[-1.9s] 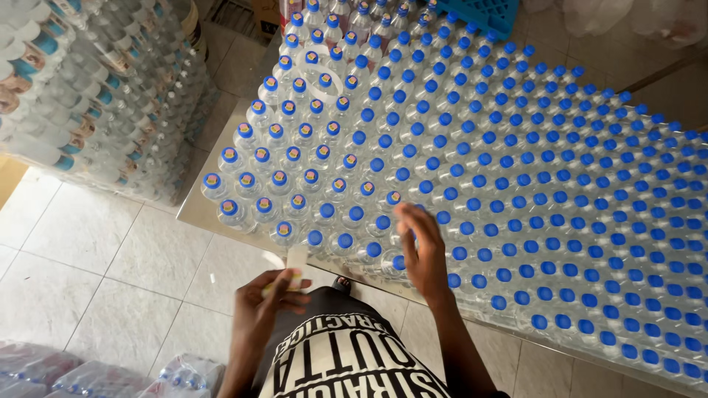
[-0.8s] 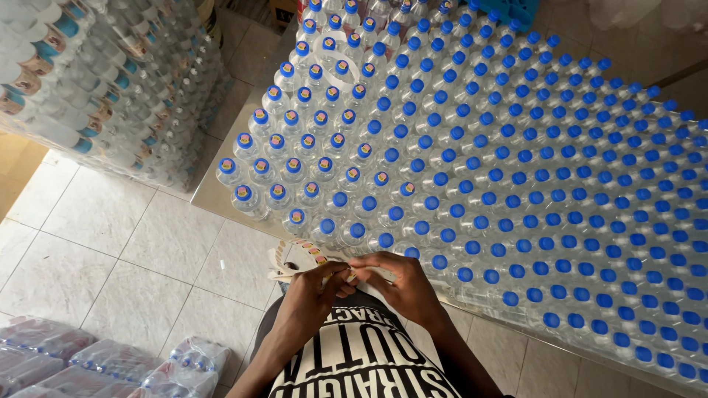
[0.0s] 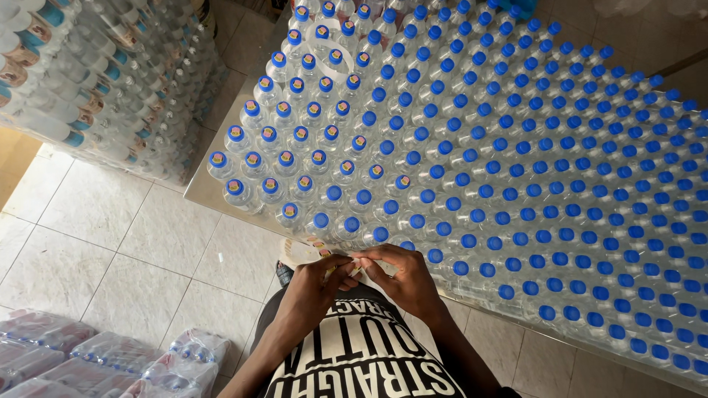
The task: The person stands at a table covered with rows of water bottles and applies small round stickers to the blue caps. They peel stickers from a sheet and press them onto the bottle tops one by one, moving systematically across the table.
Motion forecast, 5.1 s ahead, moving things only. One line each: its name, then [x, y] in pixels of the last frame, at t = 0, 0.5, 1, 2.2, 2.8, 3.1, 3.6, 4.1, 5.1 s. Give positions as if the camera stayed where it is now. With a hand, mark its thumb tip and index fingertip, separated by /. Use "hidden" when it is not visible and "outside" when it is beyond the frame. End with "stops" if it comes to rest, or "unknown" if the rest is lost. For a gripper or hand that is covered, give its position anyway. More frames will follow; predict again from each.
small round sticker: hidden [394, 208] [392, 204] [381, 214] stops
small round sticker: hidden hidden hidden hidden [364, 220] [359, 196] [358, 190] [356, 193] [351, 205]
left hand: [350, 266]/[358, 263] [346, 273]/[352, 268] [342, 270]/[348, 265] [348, 268]/[357, 263] [340, 271]/[351, 266] [331, 276]/[345, 270] [334, 270]/[344, 266] [337, 268]/[347, 263] [334, 260]/[342, 259]
right hand: [363, 262]/[353, 255] [400, 211]/[398, 205] [394, 210]/[392, 202] [363, 266]/[352, 254] [376, 219]/[374, 213] [370, 194]/[368, 192] [370, 192]/[368, 188] [366, 198]/[363, 194] [372, 228]/[368, 221]

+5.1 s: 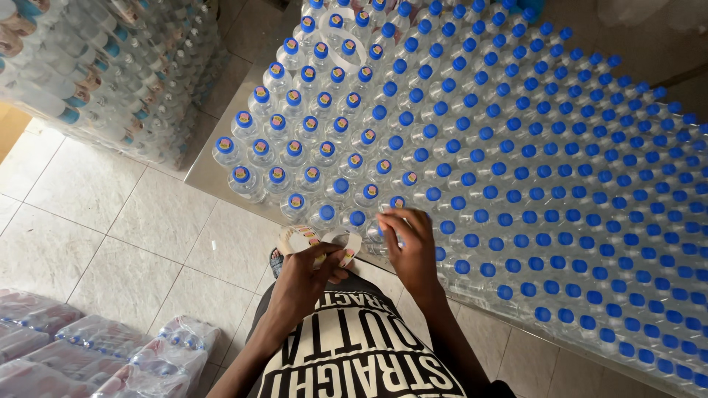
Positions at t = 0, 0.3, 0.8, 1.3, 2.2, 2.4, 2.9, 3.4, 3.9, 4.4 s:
strip of round stickers: [316, 241] [325, 237] [317, 239] [299, 243] [292, 244] [293, 244] [296, 244] [302, 244] [300, 236] [379, 229]
small round sticker: hidden hidden hidden [346, 185] [338, 180] [337, 181] [336, 185] [304, 185] stops
left hand: [342, 254]/[349, 253] [351, 253]/[358, 255] [344, 261]/[357, 257] [326, 266]/[336, 262] [320, 266]/[328, 262] [321, 266]/[329, 263] [325, 265]/[332, 261] [328, 261]/[336, 257] [327, 249]/[338, 246] [415, 266]/[418, 264]
right hand: [380, 223]/[377, 216] [348, 265]/[351, 248] [357, 255]/[352, 249] [351, 184]/[350, 182] [346, 180]/[343, 178] [347, 181]/[342, 179] [343, 194]/[338, 184] [353, 208]/[355, 192] [331, 268]/[330, 254] [419, 268]/[418, 260]

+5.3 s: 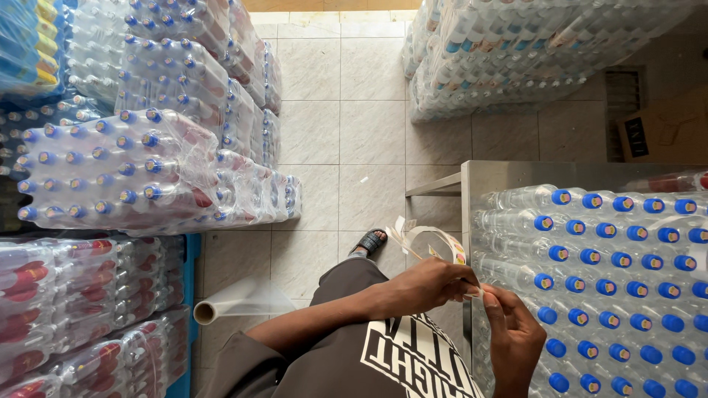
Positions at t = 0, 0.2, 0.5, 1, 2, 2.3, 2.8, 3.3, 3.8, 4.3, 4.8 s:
strip of round stickers: [451, 248] [453, 244] [396, 239] [310, 244] [312, 243] [314, 243] [317, 240] [314, 238] [331, 238] [335, 246] [355, 250]
small round sticker: hidden hidden hidden [397, 214] [377, 213] [373, 214] [369, 217] stops
left hand: [474, 293]/[475, 290] [469, 292]/[471, 292] [414, 269]/[421, 269] [337, 272]/[346, 268] [340, 271]/[349, 267] [340, 270]/[349, 266] [342, 268]/[351, 264] [341, 264]/[347, 260] [355, 262]/[365, 260] [360, 275]/[366, 272] [376, 283]/[383, 281]
right hand: [488, 296]/[486, 287] [487, 295]/[484, 288] [436, 264]/[433, 260] [399, 212]/[394, 210] [377, 212]/[374, 209] [374, 214]/[372, 211] [369, 228]/[366, 219] [370, 236]/[371, 216] [355, 268]/[361, 258] [372, 275]/[371, 269] [393, 277]/[389, 273]

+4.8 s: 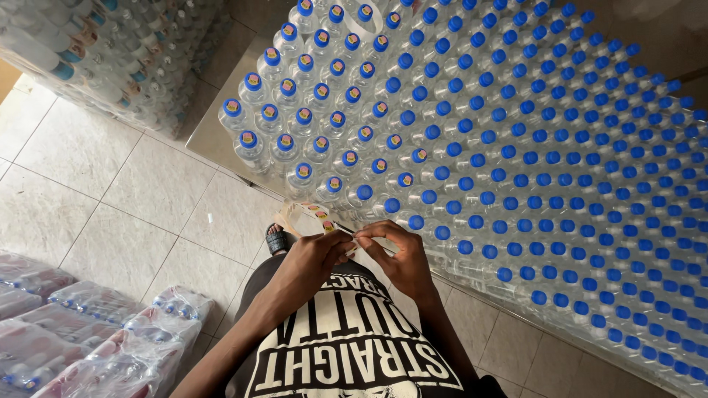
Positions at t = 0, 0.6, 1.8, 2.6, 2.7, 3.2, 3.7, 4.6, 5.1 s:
strip of round stickers: [321, 219] [321, 216] [344, 220] [336, 212] [333, 212] [327, 214] [318, 216] [321, 205] [325, 215]
small round sticker: hidden hidden hidden hidden hidden [365, 219] [367, 189] stops
left hand: [348, 248]/[356, 245] [343, 236]/[349, 238] [372, 234]/[375, 238] [364, 241]/[371, 239] [364, 240]/[371, 238] [354, 237]/[360, 236] [340, 233]/[346, 229] [348, 234]/[357, 231] [340, 252]/[347, 256]
right hand: [361, 239]/[357, 236] [402, 201]/[401, 197] [365, 245]/[371, 226] [377, 236]/[370, 228] [378, 236]/[365, 229] [369, 219]/[364, 215] [370, 193]/[367, 186] [352, 234]/[354, 222] [354, 249]/[348, 244]

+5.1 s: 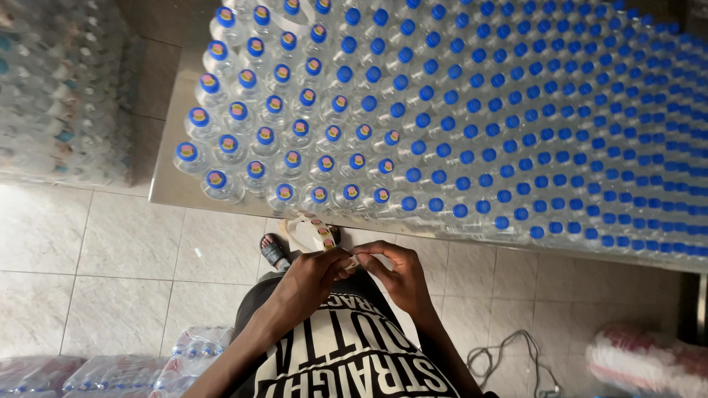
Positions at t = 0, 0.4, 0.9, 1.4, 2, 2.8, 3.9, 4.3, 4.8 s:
strip of round stickers: [322, 232] [344, 232] [368, 224] [417, 224] [413, 220] [384, 208] [392, 199] [390, 206] [383, 205]
left hand: [348, 263]/[356, 264] [367, 251]/[371, 250] [389, 238]/[393, 240] [433, 220]/[432, 224] [441, 234]/[449, 226] [409, 224]/[414, 224] [423, 215]/[429, 216] [412, 228]/[423, 223] [410, 222]/[415, 220]
right hand: [361, 256]/[354, 253] [421, 205]/[416, 199] [418, 207]/[415, 199] [446, 227]/[442, 216] [453, 232]/[451, 223] [429, 170]/[427, 166] [426, 221]/[429, 210] [428, 219]/[423, 215] [437, 148]/[436, 143]

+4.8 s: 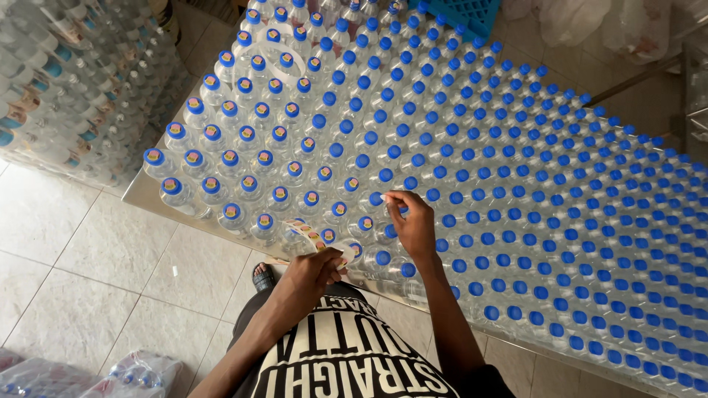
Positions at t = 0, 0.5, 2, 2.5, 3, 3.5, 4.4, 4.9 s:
strip of round stickers: [317, 241] [315, 240] [312, 236] [309, 237] [302, 234] [303, 231] [292, 225] [302, 231]
small round sticker: hidden hidden hidden [379, 191] [386, 172] stops
left hand: [339, 263]/[347, 263] [334, 260]/[343, 258] [340, 259]/[350, 262] [339, 262]/[346, 262] [330, 257]/[339, 256] [333, 251]/[337, 236] [337, 247]/[339, 231] [340, 246]/[345, 238]
right hand: [386, 199]/[385, 194] [381, 200]/[379, 194] [354, 258]/[348, 249] [380, 195]/[380, 190] [389, 174]/[387, 168] [391, 198]/[390, 172] [347, 237]/[342, 222] [343, 244]/[341, 234]

